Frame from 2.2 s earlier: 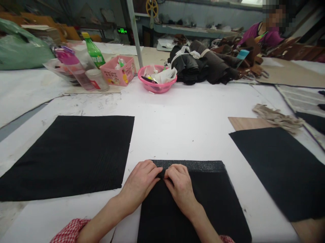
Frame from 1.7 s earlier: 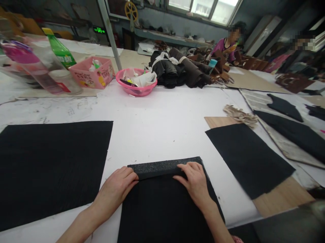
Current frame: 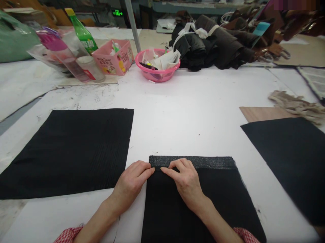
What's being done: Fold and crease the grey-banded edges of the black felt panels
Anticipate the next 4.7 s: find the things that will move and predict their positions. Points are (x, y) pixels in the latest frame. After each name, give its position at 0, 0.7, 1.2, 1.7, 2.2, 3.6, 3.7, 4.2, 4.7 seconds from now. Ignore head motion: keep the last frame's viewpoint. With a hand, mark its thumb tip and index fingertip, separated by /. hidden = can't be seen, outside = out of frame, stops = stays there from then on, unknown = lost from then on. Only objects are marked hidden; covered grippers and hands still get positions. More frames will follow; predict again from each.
left hand: (150, 173)/(156, 171) (151, 174)/(156, 171) (149, 175)/(156, 171) (144, 179)/(152, 168) (147, 181)/(155, 171) (154, 183)/(168, 171) (155, 182)/(169, 171) (160, 180)/(175, 171) (165, 179)/(180, 170)
right hand: (171, 170)/(162, 169) (169, 171)/(160, 168) (168, 171)/(161, 168) (168, 173)/(161, 169) (167, 173)/(161, 169) (184, 171)/(177, 170) (185, 171)/(179, 171) (188, 172)/(181, 170) (199, 173)/(192, 171)

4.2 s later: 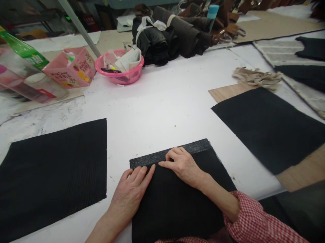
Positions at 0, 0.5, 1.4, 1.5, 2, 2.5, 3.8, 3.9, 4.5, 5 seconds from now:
black felt panel: (181, 196) (181, 196) (183, 194) (184, 194) (185, 192) (187, 191) (187, 191) (187, 191) (189, 189) (189, 188)
left hand: (141, 180)/(154, 166) (146, 177)/(159, 164) (155, 173)/(170, 162) (156, 173)/(171, 161) (163, 171)/(177, 160) (167, 171)/(180, 161) (176, 165)/(191, 158) (177, 165)/(191, 157) (182, 163)/(196, 155) (186, 162)/(201, 154)
right hand: (166, 164)/(159, 164) (176, 162)/(169, 162) (189, 159)/(182, 158) (190, 159)/(183, 158) (194, 158)/(188, 157) (197, 156)/(191, 158) (204, 155)/(199, 154) (206, 154)/(201, 154) (215, 152)/(209, 152) (216, 152)/(209, 151)

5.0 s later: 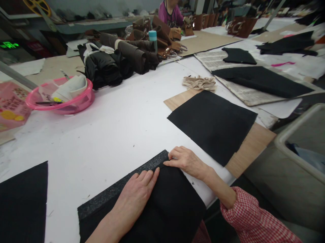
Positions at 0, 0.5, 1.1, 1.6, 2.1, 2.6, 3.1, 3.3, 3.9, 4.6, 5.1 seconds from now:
black felt panel: (144, 215) (144, 213) (145, 207) (146, 208) (146, 208) (146, 207) (146, 208) (146, 208) (145, 208) (141, 212) (140, 217)
left hand: (144, 183)/(158, 169) (151, 178)/(163, 165) (154, 177)/(166, 165) (154, 176)/(166, 163) (157, 173)/(168, 163) (157, 174)/(169, 162) (158, 174)/(170, 161) (158, 173)/(170, 161) (160, 172)/(171, 160) (137, 196)/(153, 181) (127, 212)/(142, 196)
right hand: (170, 163)/(165, 164) (172, 162)/(167, 163) (175, 159)/(170, 159) (174, 159)/(172, 161) (175, 162)/(171, 162) (176, 158)/(172, 157) (176, 159)/(173, 160) (177, 160)/(173, 160) (181, 158)/(172, 157) (181, 159)/(172, 157) (170, 164)/(169, 163)

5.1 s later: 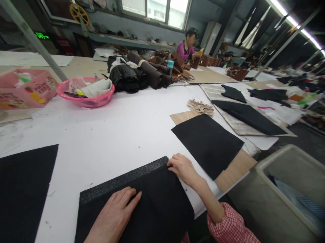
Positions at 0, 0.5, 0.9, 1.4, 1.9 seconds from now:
left hand: (125, 205)/(141, 194) (125, 206)/(141, 194) (129, 203)/(142, 195) (158, 179)/(158, 183) (150, 184)/(153, 189)
right hand: (169, 169)/(169, 167) (172, 174)/(171, 172) (169, 179)/(169, 179) (168, 181)/(170, 178) (164, 175)/(164, 167)

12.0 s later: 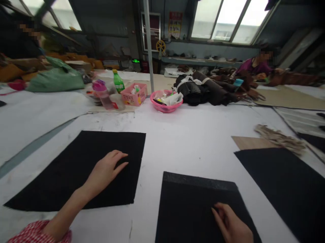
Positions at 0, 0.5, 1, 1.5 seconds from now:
black felt panel: (203, 217) (203, 217) (209, 239) (205, 232)
left hand: (127, 164)/(128, 159) outside/(180, 235) outside/(178, 237) outside/(177, 238)

